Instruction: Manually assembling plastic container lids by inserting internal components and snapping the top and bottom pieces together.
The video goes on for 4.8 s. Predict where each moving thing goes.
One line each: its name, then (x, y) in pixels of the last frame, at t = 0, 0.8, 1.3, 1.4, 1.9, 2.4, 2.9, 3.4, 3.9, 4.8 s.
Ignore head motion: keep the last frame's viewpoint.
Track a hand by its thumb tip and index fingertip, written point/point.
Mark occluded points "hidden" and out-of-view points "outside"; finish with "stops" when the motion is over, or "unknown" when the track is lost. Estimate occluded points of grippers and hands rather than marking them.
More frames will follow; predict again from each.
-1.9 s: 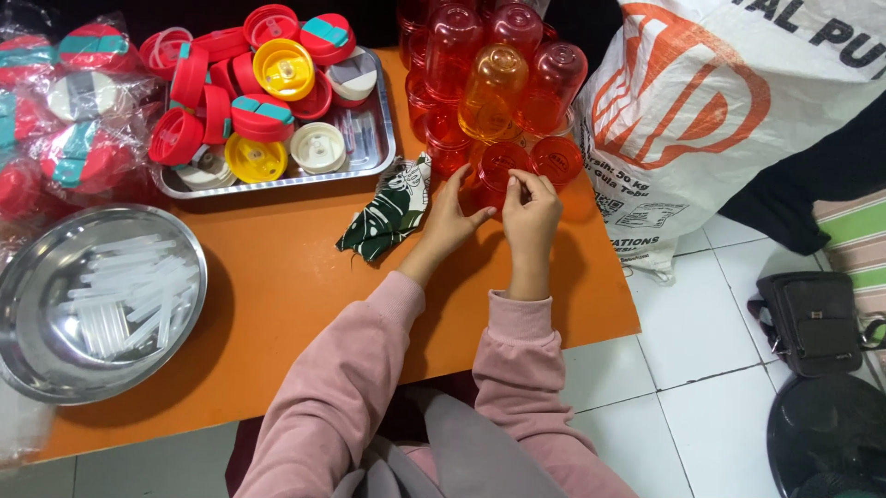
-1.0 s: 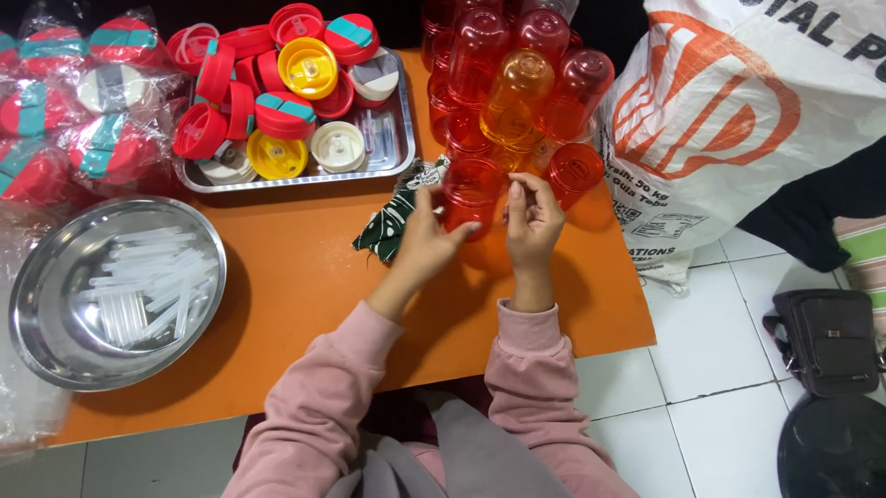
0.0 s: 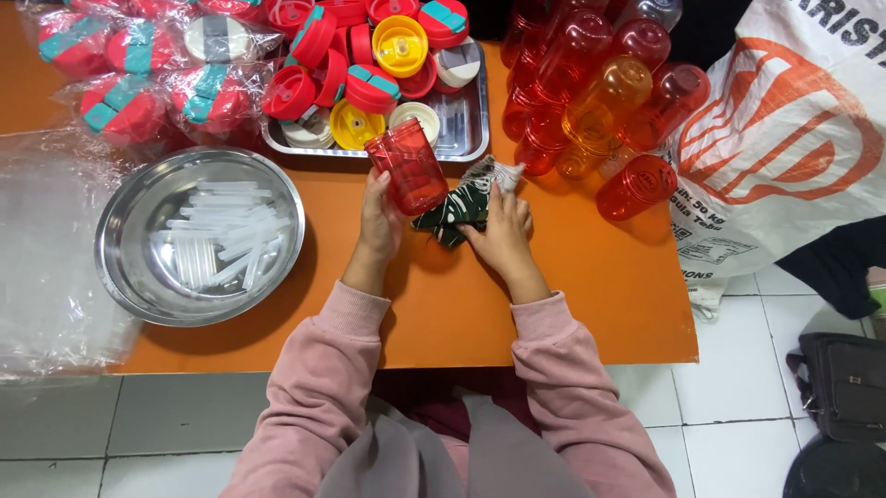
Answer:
red translucent plastic cup: (408, 167) (412, 173) (414, 176) (412, 179) (388, 176) (398, 171) (388, 171) (374, 169) (390, 174) (406, 186)
green and white patterned cloth: (465, 205) (478, 233) (455, 194) (446, 179) (410, 192) (404, 193) (398, 202) (409, 196) (419, 201) (424, 196)
left hand: (386, 170)/(394, 153) (386, 174)/(392, 154) (386, 175)/(396, 156) (383, 174)/(397, 156) (368, 168)/(380, 150) (383, 169)/(397, 166) (368, 166)/(382, 158) (368, 171)/(369, 156) (366, 171)/(386, 156) (384, 178)/(404, 159)
right hand: (462, 229)/(494, 181) (477, 219)/(471, 228) (458, 188)/(470, 185) (443, 168)/(454, 170) (401, 193)/(396, 176) (388, 207)/(386, 189) (378, 215)/(377, 198) (392, 212)/(392, 189) (404, 215)/(402, 193) (411, 209)/(405, 189)

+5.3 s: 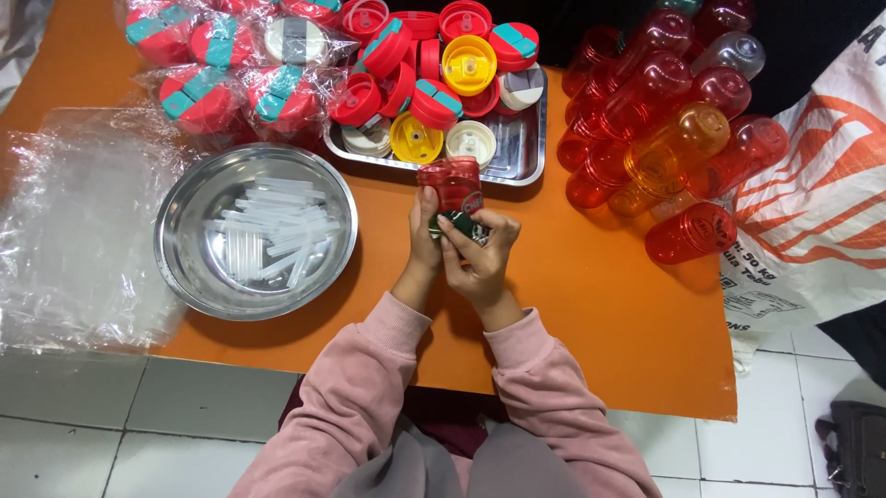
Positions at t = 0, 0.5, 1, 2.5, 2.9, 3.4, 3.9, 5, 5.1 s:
red translucent plastic cup: (451, 194) (464, 211) (473, 211) (442, 200) (447, 209) (432, 201) (439, 202) (453, 203) (461, 212)
green and white patterned cloth: (460, 227) (498, 208) (505, 208) (462, 223) (493, 214) (475, 222) (469, 228) (463, 225) (483, 220)
left hand: (431, 191)/(448, 177) (441, 195)/(468, 183) (455, 198)/(472, 172) (405, 184)/(432, 165) (409, 183)/(450, 168) (387, 185)/(428, 170) (397, 183)/(438, 170) (433, 192)/(454, 183) (443, 196)/(460, 188)
right hand: (445, 235)/(442, 218) (486, 221)/(486, 196) (493, 218)/(492, 195) (450, 236)/(447, 217) (481, 223)/(476, 201) (463, 233)/(456, 214) (454, 238)/(449, 219) (449, 235)/(443, 219) (469, 231)/(463, 213)

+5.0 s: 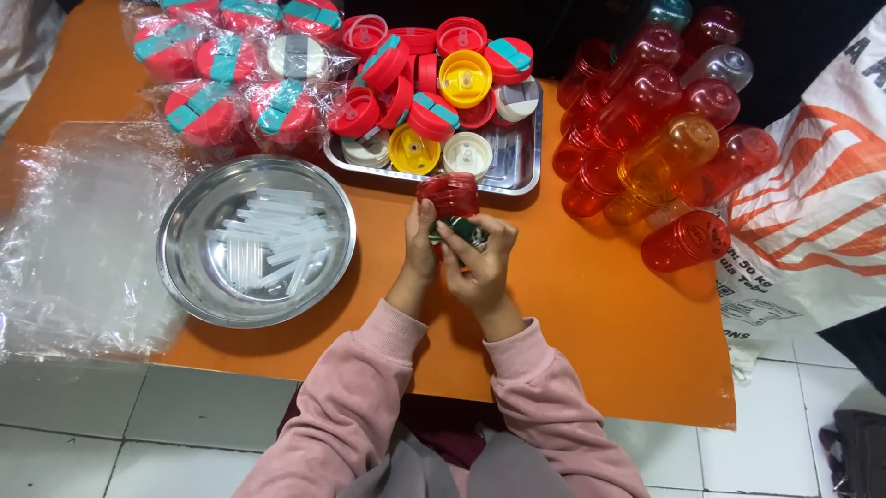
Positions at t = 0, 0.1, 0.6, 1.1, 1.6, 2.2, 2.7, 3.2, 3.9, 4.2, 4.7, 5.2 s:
red translucent plastic cup: (450, 210) (458, 220) (453, 215) (436, 205) (446, 220) (448, 225) (456, 234) stops
green and white patterned cloth: (460, 232) (479, 227) (470, 233) (446, 242) (487, 225) (496, 217) (487, 231) (506, 224) (500, 224) (488, 230) (496, 224) (509, 219)
left hand: (430, 199)/(451, 191) (440, 204)/(457, 196) (439, 208)/(447, 187) (406, 198)/(415, 168) (407, 195)/(446, 181) (408, 192)/(444, 171) (435, 204)/(470, 194) (427, 204)/(464, 187) (447, 210)/(466, 186) (449, 212)/(465, 188) (438, 209)/(461, 183) (447, 217)/(460, 182)
right hand: (446, 242)/(439, 227) (465, 238)/(459, 220) (456, 241)/(452, 224) (432, 253)/(425, 239) (475, 237)/(471, 213) (486, 229)/(480, 207) (474, 243)/(467, 221) (495, 228)/(495, 209) (484, 230)/(482, 220) (473, 236)/(469, 226) (482, 230)/(478, 218) (500, 225)/(496, 211)

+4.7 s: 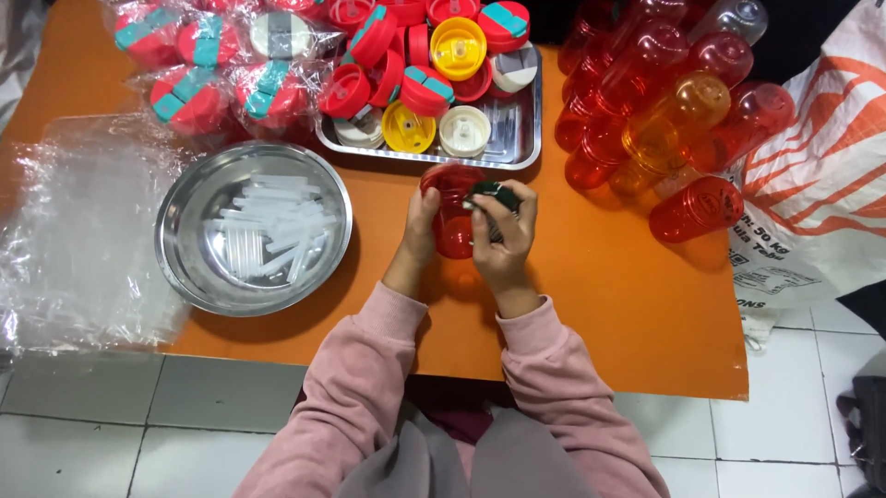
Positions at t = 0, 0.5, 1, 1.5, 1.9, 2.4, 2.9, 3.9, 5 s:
red translucent plastic cup: (454, 210) (459, 211) (455, 208) (457, 215) (457, 213) (459, 217) (463, 206) (456, 215) (436, 198)
green and white patterned cloth: (494, 201) (508, 195) (497, 197) (500, 204) (507, 194) (504, 195) (501, 196) (490, 203) (473, 245)
left hand: (435, 188)/(459, 160) (444, 196)/(458, 159) (438, 189)/(451, 151) (431, 191)/(462, 161) (417, 178)/(441, 151) (431, 188)/(458, 157) (434, 188)/(450, 149) (442, 194)/(459, 163) (383, 175)/(436, 158)
right hand: (480, 208)/(476, 196) (499, 201)/(494, 187) (484, 207)/(481, 191) (487, 214)/(484, 198) (492, 207)/(489, 188) (495, 205)/(490, 189) (492, 204)/(487, 191) (478, 211)/(473, 197) (476, 194)/(447, 199)

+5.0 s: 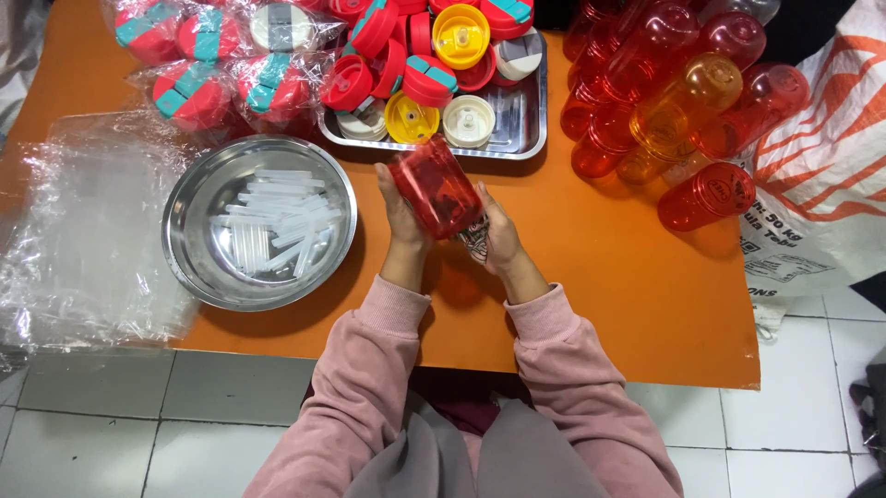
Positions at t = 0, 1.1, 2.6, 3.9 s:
red translucent plastic cup: (436, 188) (425, 168) (425, 162) (429, 157)
green and white patterned cloth: (475, 235) (431, 211) (448, 196) (474, 199)
left hand: (382, 166)/(435, 148) (384, 161)/(446, 153) (379, 154)/(424, 143) (390, 156)/(416, 132)
right hand: (476, 183)/(447, 189) (423, 224)/(404, 221) (448, 210)/(424, 198) (485, 200)/(493, 176)

